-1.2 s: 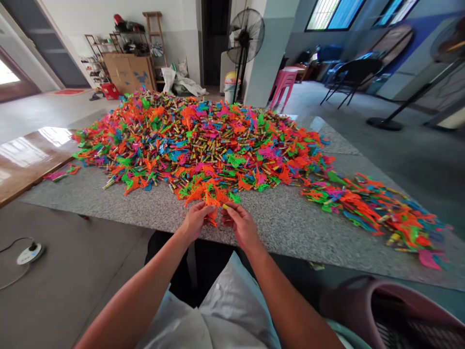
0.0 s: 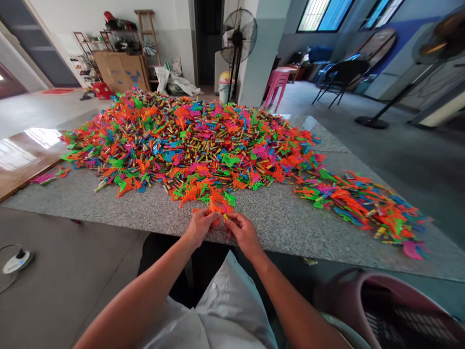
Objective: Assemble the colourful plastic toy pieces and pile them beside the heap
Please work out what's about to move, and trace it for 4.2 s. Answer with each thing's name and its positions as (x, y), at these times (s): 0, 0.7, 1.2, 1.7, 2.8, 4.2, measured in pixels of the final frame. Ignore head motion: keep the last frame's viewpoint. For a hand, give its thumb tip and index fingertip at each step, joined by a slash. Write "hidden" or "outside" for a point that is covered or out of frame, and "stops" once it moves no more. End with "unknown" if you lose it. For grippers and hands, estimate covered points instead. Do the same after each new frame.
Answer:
orange plastic toy piece: hidden (198, 215) (204, 215) (204, 213) (209, 214) (206, 209)
small silvery tube: hidden hidden hidden (214, 207) (219, 215) hidden
left hand: (222, 211)/(217, 218) (229, 209)/(224, 203) (207, 201)/(202, 204) (208, 202)/(205, 205) (216, 210)/(209, 216) (205, 208)/(202, 205)
right hand: (225, 220)/(223, 218) (242, 189)/(239, 187) (233, 189)/(233, 186) (218, 205)/(215, 205) (220, 212)/(221, 212) (231, 199)/(233, 198)

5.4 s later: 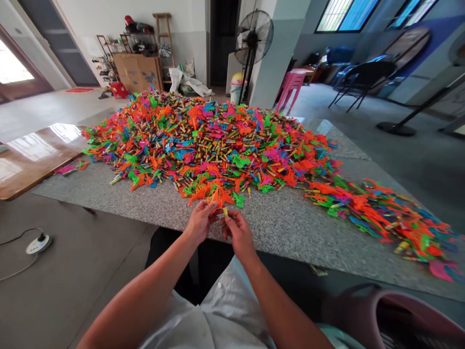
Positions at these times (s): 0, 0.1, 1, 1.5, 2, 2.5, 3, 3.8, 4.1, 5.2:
orange plastic toy piece: (219, 199) (219, 199) (220, 200) (272, 200) hidden hidden hidden hidden hidden hidden
small yellow tube: (225, 211) (222, 214) (225, 214) (282, 208) hidden hidden hidden hidden hidden hidden
green plastic toy piece: (238, 200) (238, 200) (238, 200) (238, 200) (238, 200) (229, 214) (225, 212) (223, 215) (227, 222) hidden
small yellow tube: hidden hidden hidden hidden hidden (247, 194) (236, 215) (234, 217) (237, 223) hidden
left hand: (219, 203)/(212, 206) (219, 203)/(212, 206) (219, 203)/(212, 206) (230, 207)/(225, 208) (241, 211)/(245, 204) (229, 220)/(233, 204) (228, 213)/(225, 212) (228, 211)/(224, 216) (233, 215)/(229, 221) (222, 202)/(219, 196)
right hand: (225, 215)/(226, 214) (224, 217)/(224, 216) (224, 218)/(226, 217) (284, 206)/(285, 209) (275, 192)/(273, 193) (247, 195)/(248, 195) (236, 215)/(236, 217) (236, 217)/(235, 220) (237, 224)/(236, 227) (233, 198)/(232, 196)

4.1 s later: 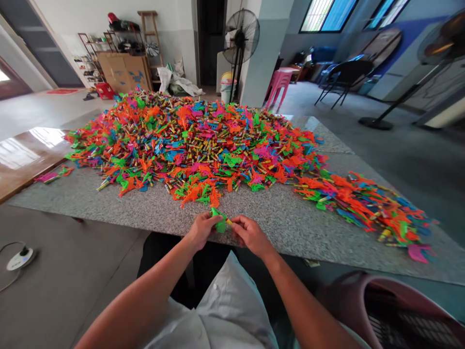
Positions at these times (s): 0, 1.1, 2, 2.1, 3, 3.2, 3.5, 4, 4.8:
orange plastic toy piece: hidden (225, 226) (220, 222) (221, 230) (217, 230) (218, 234) (216, 235) (215, 237) hidden
left hand: (225, 215)/(221, 220) (214, 202)/(211, 196) (215, 225)/(219, 210) (218, 222)/(213, 218) (218, 227)/(213, 233) (219, 230)/(214, 235) (218, 230)/(215, 235) (217, 231)/(213, 234) (204, 206)/(202, 200)
right hand: (229, 224)/(229, 227) (225, 197)/(224, 196) (226, 218)/(227, 220) (223, 220)/(225, 222) (227, 221)/(228, 219) (225, 220)/(225, 220) (224, 222)/(223, 220) (222, 225)/(222, 225) (305, 194)/(305, 192)

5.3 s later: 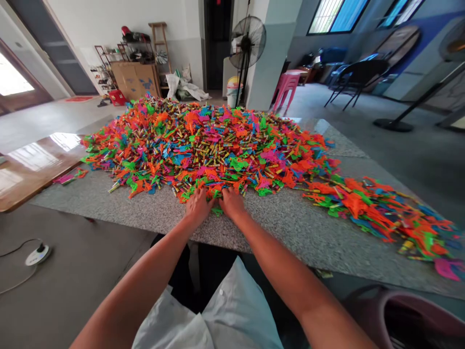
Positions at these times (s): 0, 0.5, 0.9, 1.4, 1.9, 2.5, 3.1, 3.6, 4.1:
orange plastic toy piece: hidden hidden hidden (225, 220) (221, 225) (243, 218) hidden hidden hidden
small yellow tube: hidden (230, 209) (235, 204) (225, 210) (224, 216) (260, 216) hidden hidden hidden
orange plastic toy piece: hidden hidden hidden hidden hidden hidden (207, 200) (195, 202) (205, 212)
small shiny tube: hidden hidden hidden hidden hidden hidden hidden (243, 193) (216, 211)
left hand: (213, 199)/(207, 190) (214, 199)/(211, 194) (216, 197)/(215, 197) (220, 217)/(221, 221) (217, 219)/(216, 222) (210, 207)/(212, 203) (209, 205)/(206, 200) (197, 197)/(195, 193) (207, 201)/(205, 205)
right hand: (220, 198)/(222, 193) (232, 212)/(234, 212) (235, 207)/(236, 209) (229, 211)/(230, 210) (227, 221)/(222, 213) (263, 217)/(260, 215) (250, 201)/(247, 199) (243, 194)/(246, 196) (219, 214)/(218, 213)

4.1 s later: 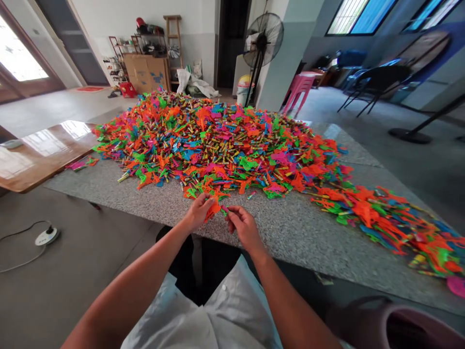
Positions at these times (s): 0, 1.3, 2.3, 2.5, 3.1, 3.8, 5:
orange plastic toy piece: (213, 208) (224, 214) (233, 226) (252, 220) hidden hidden hidden
small shiny tube: (225, 208) (231, 218) (242, 229) (265, 223) hidden hidden hidden
green plastic toy piece: hidden hidden hidden hidden hidden (214, 201) (221, 208)
left hand: (217, 197)/(213, 201) (228, 212)/(221, 215) (239, 223)/(234, 225) (226, 210)/(225, 208) (206, 198)/(202, 189) (212, 204)/(207, 204) (221, 211)/(212, 215)
right hand: (228, 211)/(226, 210) (234, 215)/(233, 215) (246, 225)/(245, 225) (268, 219)/(268, 220) (252, 195)/(253, 195) (225, 209)/(223, 208) (232, 210)/(229, 210)

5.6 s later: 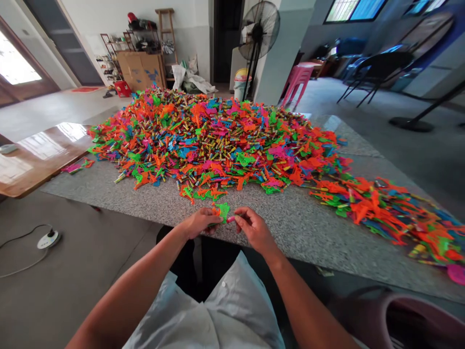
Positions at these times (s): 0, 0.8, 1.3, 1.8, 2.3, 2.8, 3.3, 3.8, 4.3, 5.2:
green plastic toy piece: (228, 206) (228, 206) (228, 206) (228, 206) (228, 206) (226, 213) (219, 211) (222, 209) (222, 209) hidden
green plastic toy piece: (223, 212) (344, 196) hidden hidden hidden hidden hidden hidden hidden hidden
small gold tube: hidden hidden hidden hidden hidden (244, 203) (242, 216) (232, 212) (231, 215) hidden
left hand: (225, 219)/(216, 227) (213, 201)/(213, 193) (219, 206)/(220, 200) (211, 200)/(210, 197) (231, 214)/(227, 206) (223, 220)/(221, 211) (226, 205)/(220, 209) (226, 201)/(221, 208) (226, 202)/(220, 207) (230, 203)/(227, 194)
right hand: (233, 217)/(234, 215) (348, 197)/(346, 199) (271, 193)/(273, 185) (237, 209)/(233, 203) (243, 200)/(243, 196) (244, 206)/(245, 208) (242, 217)/(244, 214) (234, 214)/(233, 212) (229, 218)/(229, 216) (312, 192)/(312, 189)

